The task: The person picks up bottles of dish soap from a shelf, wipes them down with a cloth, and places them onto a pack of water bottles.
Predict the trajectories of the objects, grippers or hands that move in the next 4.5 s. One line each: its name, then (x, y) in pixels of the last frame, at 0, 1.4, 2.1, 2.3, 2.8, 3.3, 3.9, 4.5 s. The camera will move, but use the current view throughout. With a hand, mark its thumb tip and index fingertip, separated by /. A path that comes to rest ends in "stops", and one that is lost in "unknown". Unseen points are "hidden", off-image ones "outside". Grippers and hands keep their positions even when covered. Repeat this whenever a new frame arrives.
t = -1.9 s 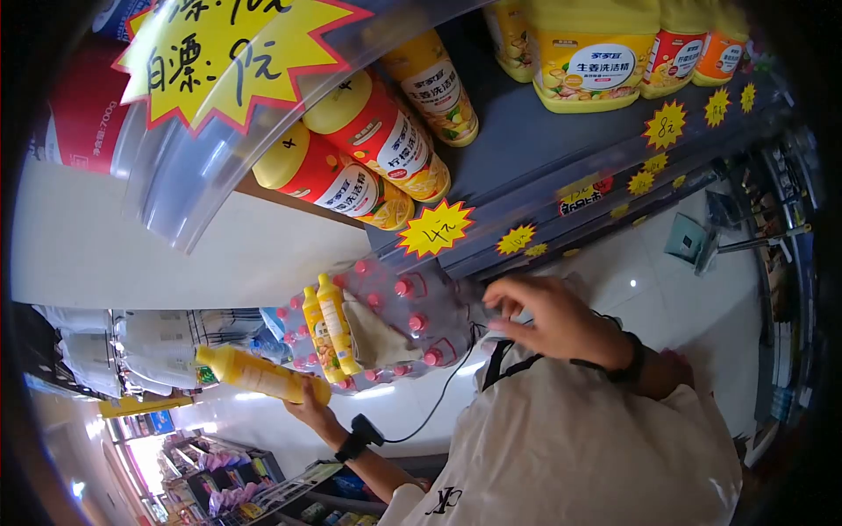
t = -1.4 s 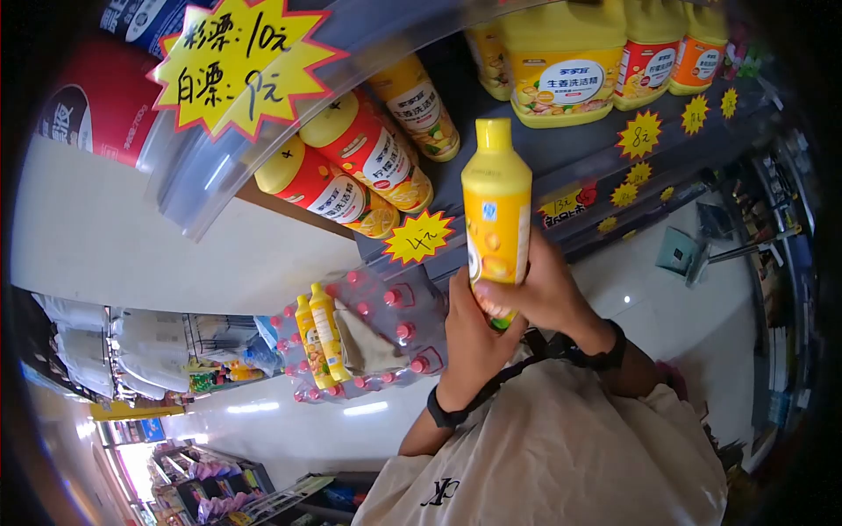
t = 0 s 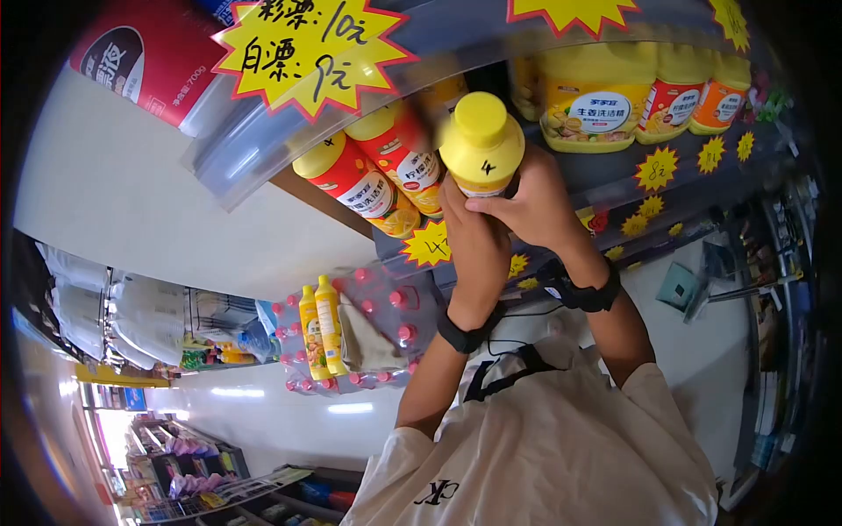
yellow dish soap bottle: (482, 151) (452, 134) (449, 123) (446, 123) (471, 120) (467, 118) (464, 115) (467, 122)
left hand: (495, 206)/(468, 169) (356, 359)/(329, 354) (435, 321)/(417, 288) (485, 258)/(454, 209) (473, 168)/(464, 148) (446, 160)/(459, 138) (472, 156)/(472, 143) (489, 250)/(474, 213)
right hand: (469, 203)/(478, 143) (467, 191)/(485, 162) (457, 188)/(494, 124) (466, 191)/(498, 136) (475, 188)/(504, 140) (469, 182)/(491, 114) (472, 172)/(489, 109) (484, 198)/(498, 133)

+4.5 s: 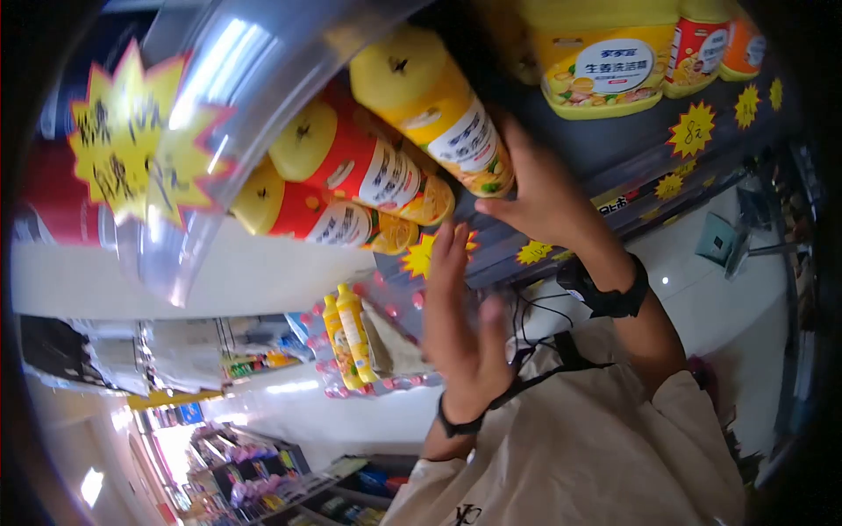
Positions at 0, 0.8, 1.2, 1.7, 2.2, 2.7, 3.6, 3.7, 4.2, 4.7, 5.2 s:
yellow dish soap bottle: (355, 334) (353, 320) (322, 329) (510, 301) (597, 229) (595, 99) (511, 80) (510, 79) (478, 57) (477, 56) (490, 66)
left hand: (483, 290)/(460, 240) (368, 330)/(349, 344) (349, 336)/(331, 346) (547, 360)/(525, 306) (587, 355)/(576, 277) (581, 304)/(572, 259) (565, 325)/(559, 295) (555, 329)/(547, 301) (495, 355)/(496, 338) (350, 357)/(325, 362) (359, 354)/(348, 359)
right hand: (482, 199)/(487, 112) (520, 302)/(518, 289) (517, 300)/(515, 290) (495, 363)/(498, 270) (574, 299)/(599, 209) (549, 175)/(586, 78) (537, 156)/(556, 110) (540, 154)/(557, 116) (534, 132)/(537, 109) (528, 117)/(535, 104) (567, 171)/(579, 152)

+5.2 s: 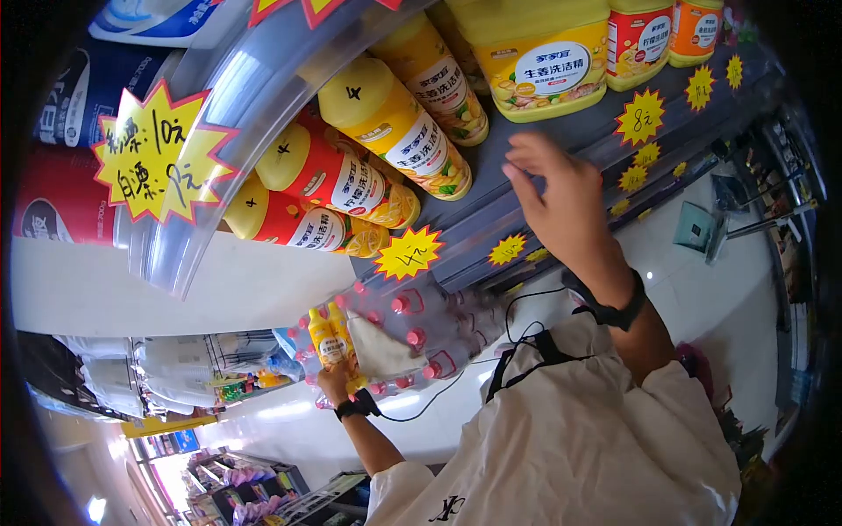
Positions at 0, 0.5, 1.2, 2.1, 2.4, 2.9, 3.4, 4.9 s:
yellow dish soap bottle: (329, 346) (347, 335) (587, 182) (469, 86) (455, 87) (458, 100) (461, 106) (461, 106)
left hand: (346, 362)/(335, 368) (420, 349)/(374, 333) (551, 295)/(517, 245) (516, 267)/(507, 231) (513, 268)/(503, 235) (347, 269)/(313, 263) (342, 224)/(300, 218) (350, 334)/(342, 345)
right hand: (510, 166)/(520, 149) (460, 393)/(450, 310) (527, 269)/(551, 204) (468, 153)/(501, 99) (458, 152)/(492, 94) (485, 166)/(503, 115) (503, 203)/(518, 162) (484, 298)/(491, 293)

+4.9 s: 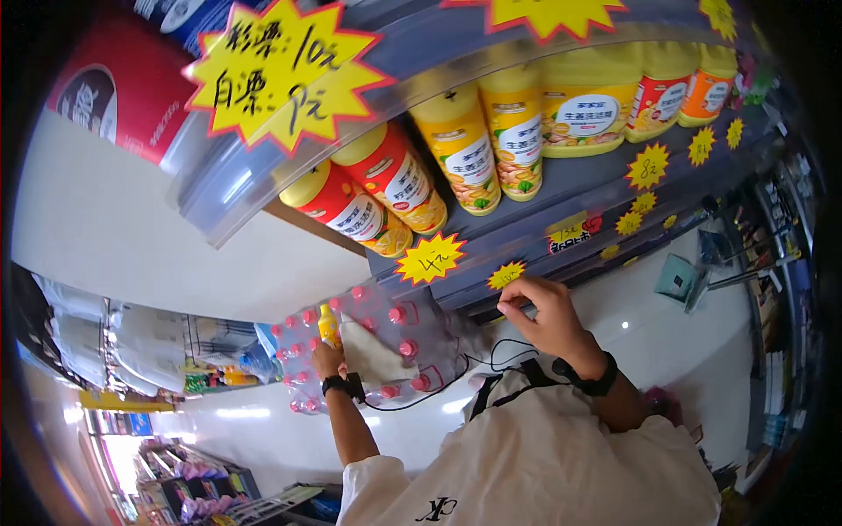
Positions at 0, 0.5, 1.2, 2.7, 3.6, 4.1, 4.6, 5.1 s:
yellow dish soap bottle: (514, 134) (514, 134) (496, 99) (527, 101) hidden hidden hidden hidden
yellow dish soap bottle: (330, 335) (315, 360) (317, 399) (513, 217) (520, 123) (508, 108) (492, 116) (497, 120)
left hand: (339, 338)/(329, 349) (319, 359)/(316, 361) (292, 399)/(317, 378) (579, 239)/(551, 188) (543, 201)/(517, 148) (519, 240)/(504, 208) (491, 260)/(473, 230) (497, 195)/(450, 173)
right hand: (503, 305)/(510, 301) (559, 250)/(571, 233) (514, 167)/(532, 148) (552, 227)/(568, 181) (517, 185)/(535, 136) (519, 166)/(545, 128) (510, 184)/(534, 123) (512, 186)/(541, 154)

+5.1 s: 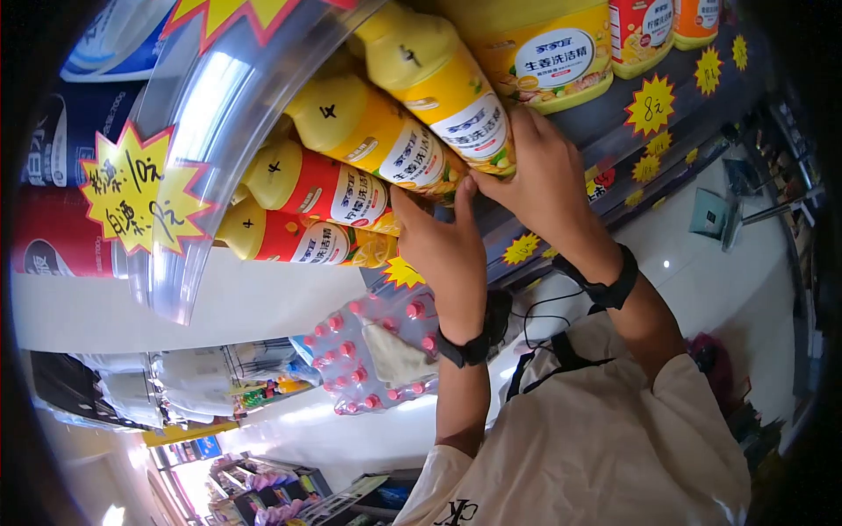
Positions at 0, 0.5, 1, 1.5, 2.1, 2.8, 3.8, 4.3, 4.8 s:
yellow dish soap bottle: (445, 95) (449, 92) (443, 89) (437, 83) (441, 84) (438, 88) (440, 90) (451, 91) (471, 91)
left hand: (466, 182)/(404, 172) (465, 179)/(424, 168) (470, 175)/(422, 164) (473, 175)/(428, 163) (463, 159)/(426, 143) (463, 162)/(420, 146) (485, 217)/(420, 186) stops
right hand: (481, 168)/(507, 121) (484, 169)/(513, 124) (483, 163)/(511, 125) (481, 164)/(506, 116) (486, 162)/(488, 100) (484, 162)/(491, 103) (486, 155)/(510, 119) (490, 162)/(510, 118) (500, 165)/(518, 116)

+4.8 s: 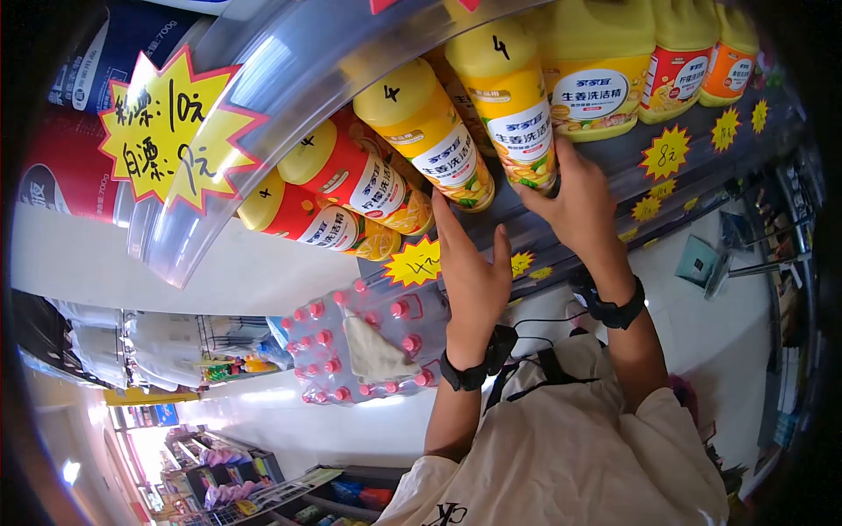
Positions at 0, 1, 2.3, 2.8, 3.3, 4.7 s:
yellow dish soap bottle: (508, 108) (491, 109) (514, 126) (498, 124) (497, 116) (487, 124)
left hand: (498, 232)/(437, 190) (484, 249)/(430, 208) (362, 331)/(334, 305) (363, 316)/(336, 292) (365, 308)/(339, 286) (346, 306)/(320, 284)
right hand: (520, 183)/(546, 140) (554, 203)/(579, 150) (511, 181)/(544, 141) (506, 160)/(527, 122) (505, 156)/(525, 116) (458, 239)/(456, 203)

